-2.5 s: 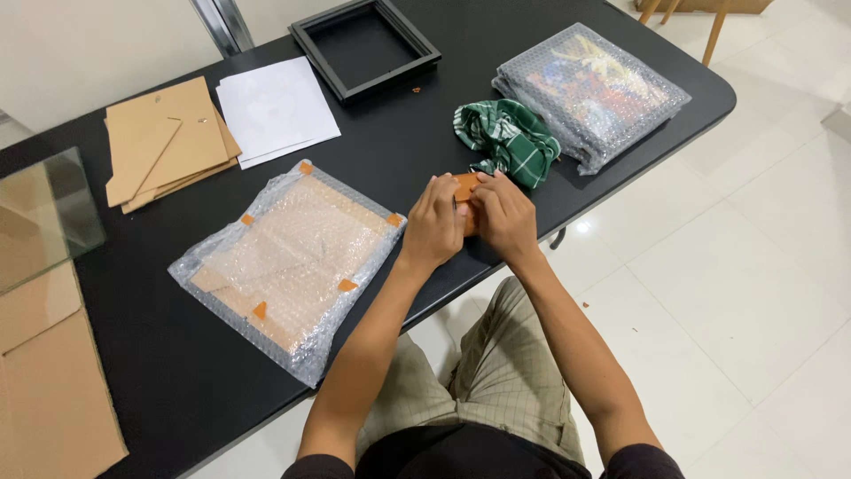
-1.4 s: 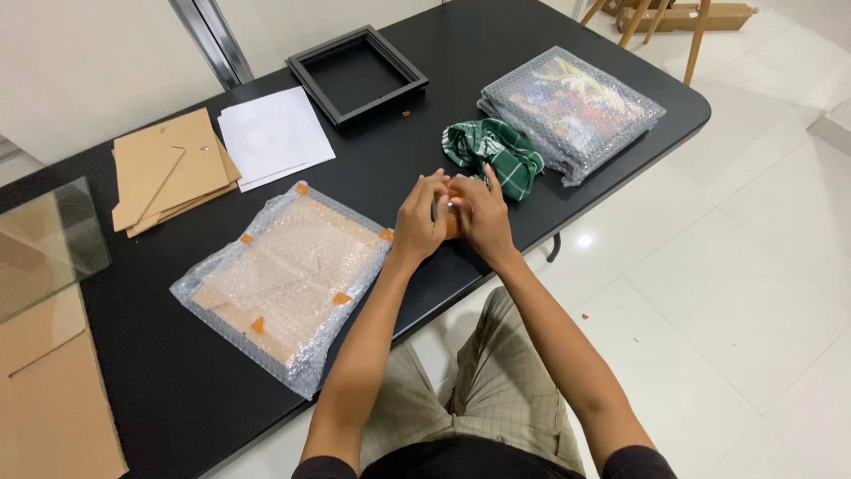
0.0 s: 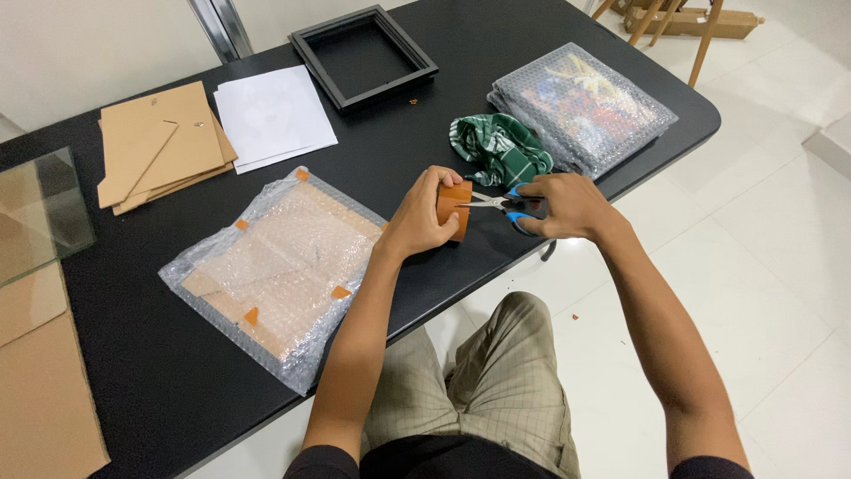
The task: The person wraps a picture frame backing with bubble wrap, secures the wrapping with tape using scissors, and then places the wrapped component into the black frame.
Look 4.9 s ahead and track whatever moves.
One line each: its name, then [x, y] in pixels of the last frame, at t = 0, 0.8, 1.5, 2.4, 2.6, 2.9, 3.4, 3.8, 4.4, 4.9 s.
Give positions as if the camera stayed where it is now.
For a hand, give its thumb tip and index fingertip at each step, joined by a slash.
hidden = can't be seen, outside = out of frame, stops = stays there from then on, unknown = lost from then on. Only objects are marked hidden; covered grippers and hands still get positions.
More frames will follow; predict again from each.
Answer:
orange-brown tape roll: [453, 212] [453, 211] [454, 211] [456, 212] [457, 211] [458, 211] [456, 211] [462, 215] [433, 179] [433, 179]
blue-handled scissors: [503, 204] [496, 201] [490, 198] [482, 197] [483, 196] [484, 194] [481, 196] [524, 174] [450, 196] [402, 167]
small orange tape piece: hidden hidden hidden hidden hidden hidden hidden [450, 181] [398, 167] [281, 205]
left hand: [455, 216]/[449, 187] [455, 220]/[449, 189] [455, 221]/[449, 189] [459, 221]/[450, 189] [459, 222]/[450, 189] [461, 219]/[450, 188] [464, 219]/[449, 184] [470, 221]/[447, 178] [396, 182]/[388, 169] [280, 222]/[273, 213]
right hand: [519, 224]/[520, 207] [514, 215]/[506, 199] [506, 218]/[503, 190] [496, 214]/[492, 194] [497, 212]/[493, 189] [498, 211]/[493, 187] [499, 215]/[500, 186] [520, 196]/[523, 175] [455, 221]/[463, 210] [412, 192]/[423, 165]

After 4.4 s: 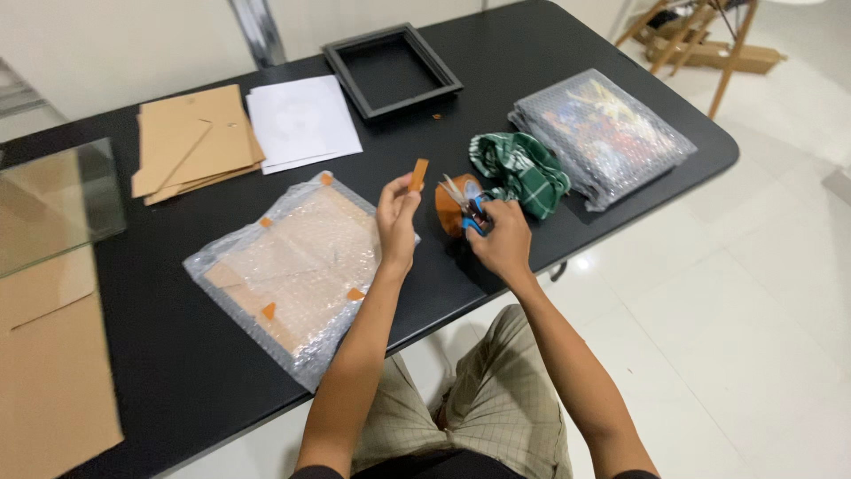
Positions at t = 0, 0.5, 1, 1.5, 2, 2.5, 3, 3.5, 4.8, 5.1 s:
blue-handled scissors: [467, 208] [424, 176] [366, 230] [365, 232] [364, 233] [374, 229] [407, 200] [410, 205] [403, 212] [403, 212]
bubble-wrapped picture frame with orange tape tabs: [300, 274] [300, 274] [300, 274] [300, 274] [300, 274] [300, 274] [300, 274] [300, 274] [303, 268] [290, 254]
small orange tape piece: [419, 176] [305, 204] [311, 204] [317, 212] [317, 215] [319, 219] [286, 221] [276, 245] hidden hidden
small orange tape piece: hidden hidden hidden hidden [327, 202] [333, 203] [380, 173] [387, 184] stops
left hand: [416, 190]/[408, 177] [302, 220]/[296, 211] [308, 212]/[287, 192] [315, 219]/[295, 197] [317, 221]/[298, 197] [316, 224]/[301, 198] [289, 234]/[275, 204] [274, 260]/[254, 226] [255, 308]/[229, 280] [238, 305]/[226, 287]
right hand: [469, 231]/[478, 221] [430, 200]/[443, 176] [373, 248]/[366, 242] [372, 245]/[366, 244] [374, 244]/[365, 245] [380, 246]/[380, 229] [411, 217]/[421, 208] [418, 219]/[432, 217] [264, 295]/[251, 276] [243, 270]/[237, 265]

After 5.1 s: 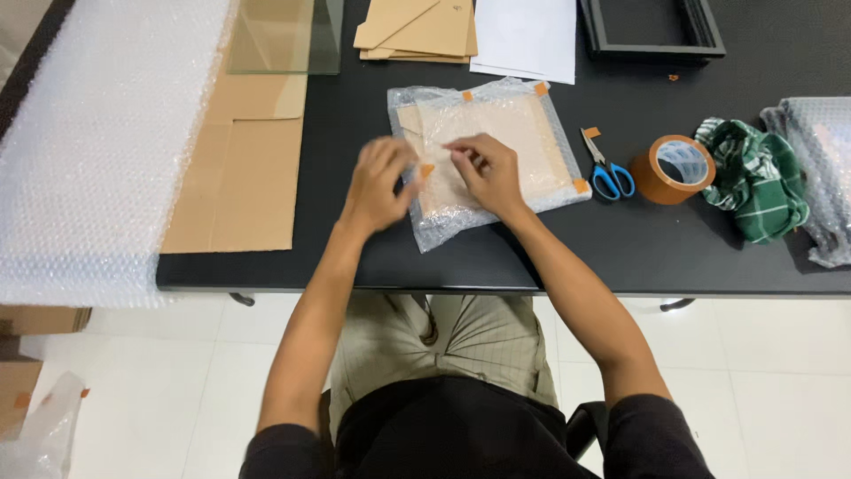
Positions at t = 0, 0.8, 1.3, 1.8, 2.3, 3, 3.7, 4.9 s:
bubble-wrapped picture frame with orange tape tabs: [487, 157] [484, 138] stops
left hand: [427, 182]/[418, 162] [409, 197]/[405, 187] [402, 192]/[406, 190] [398, 187]/[407, 185] [397, 189]/[401, 183] [398, 185]/[398, 176] [374, 187]/[394, 189] [577, 150]/[585, 140]
right hand: [449, 152]/[445, 145] [429, 199]/[422, 157] [418, 184]/[414, 176] [417, 190]/[412, 190] [413, 189]/[413, 190] [400, 200]/[406, 193] [428, 196]/[420, 179] [608, 129]/[622, 109]

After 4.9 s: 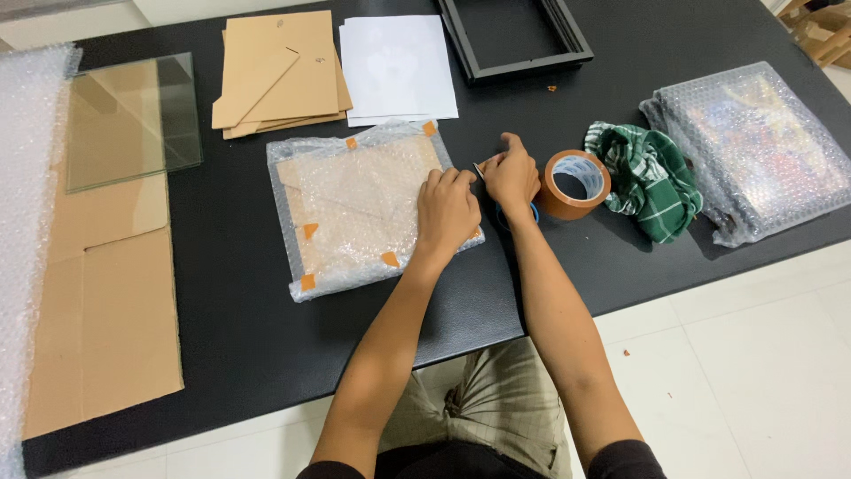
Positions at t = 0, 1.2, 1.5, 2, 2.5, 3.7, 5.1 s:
bubble-wrapped picture frame with orange tape tabs: [375, 206] [375, 206] [372, 206] [393, 234] [391, 236] [393, 237] [386, 241]
small orange tape piece: [483, 166] [457, 166] [406, 163] [310, 158] [286, 153] [275, 146] hidden
left hand: [467, 194]/[473, 181] [399, 166]/[366, 128] [311, 196]/[275, 174] [286, 203]/[266, 198] [282, 204]/[256, 181] [297, 191]/[295, 186] [292, 227]/[287, 213]
right hand: [496, 161]/[504, 137] [455, 158]/[457, 160] [375, 227]/[363, 185] [330, 193]/[308, 158] [302, 197]/[284, 152] [307, 193]/[276, 150] [297, 196]/[281, 181]

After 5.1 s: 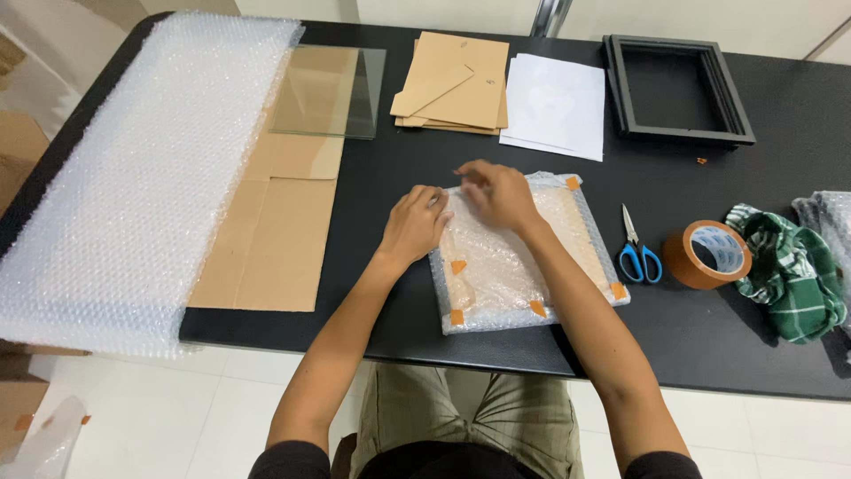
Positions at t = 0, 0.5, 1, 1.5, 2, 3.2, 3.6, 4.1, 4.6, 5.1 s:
bubble-wrapped picture frame with orange tape tabs: [524, 251] [522, 251] [522, 251] [522, 251] [522, 251] [516, 249] [519, 252] [523, 257] [515, 250] [507, 221]
small orange tape piece: [456, 317] [456, 317] [456, 317] [456, 317] [456, 317] [456, 317] [456, 317] [456, 317] [456, 317] [440, 291]
small orange tape piece: hidden [452, 190] [450, 192] [445, 197] hidden [446, 198] [446, 198] [446, 198] [446, 198] [447, 147]
left hand: [450, 212]/[447, 200] [446, 199]/[443, 202] [439, 203]/[439, 201] [437, 203]/[437, 204] [438, 205]/[440, 201] [461, 321]/[456, 311] [460, 315]/[467, 296] [481, 251]/[479, 247] [473, 256]/[468, 225] [424, 212]/[422, 189]
right hand: [466, 187]/[458, 171] [457, 189]/[455, 189] [457, 194]/[452, 190] [455, 197]/[453, 170] [455, 197]/[456, 187] [469, 314]/[474, 312] [469, 332]/[475, 318] [504, 278]/[504, 249] [583, 236]/[599, 213] [602, 213]/[596, 207]

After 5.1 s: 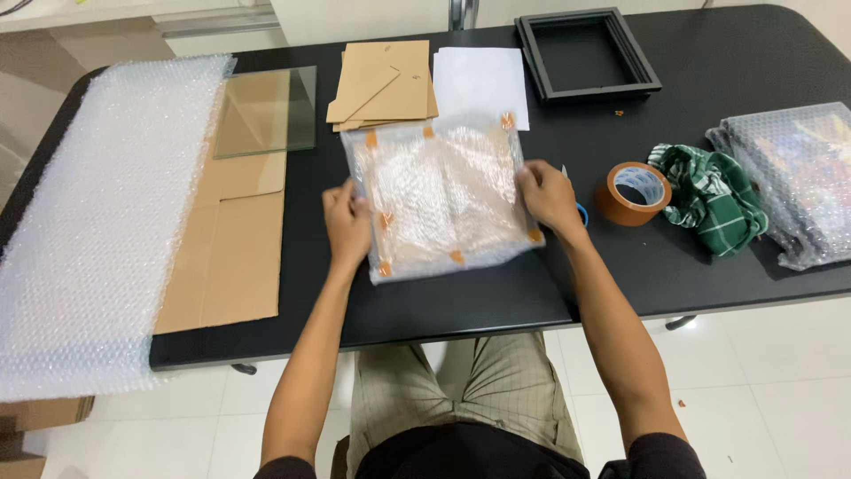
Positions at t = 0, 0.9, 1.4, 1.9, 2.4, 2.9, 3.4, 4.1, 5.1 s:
bubble-wrapped picture frame with orange tape tabs: [443, 197] [444, 220] [441, 217] [441, 217] [422, 223] [438, 219] [436, 219] [434, 204] [420, 173]
left hand: [361, 201]/[355, 181] [351, 235]/[363, 241] [409, 193]/[411, 168] [410, 197]/[403, 170] [397, 231]/[363, 218] [411, 209]/[398, 172] [346, 179]/[350, 165] [325, 161]/[345, 144] [367, 190]/[340, 150]
right hand: [519, 170]/[516, 167] [544, 199]/[509, 196] [416, 201]/[416, 172] [460, 178]/[463, 154] [506, 185]/[521, 199] [464, 190]/[478, 166] [490, 169]/[495, 158] [530, 147]/[513, 134] [513, 155]/[503, 128]

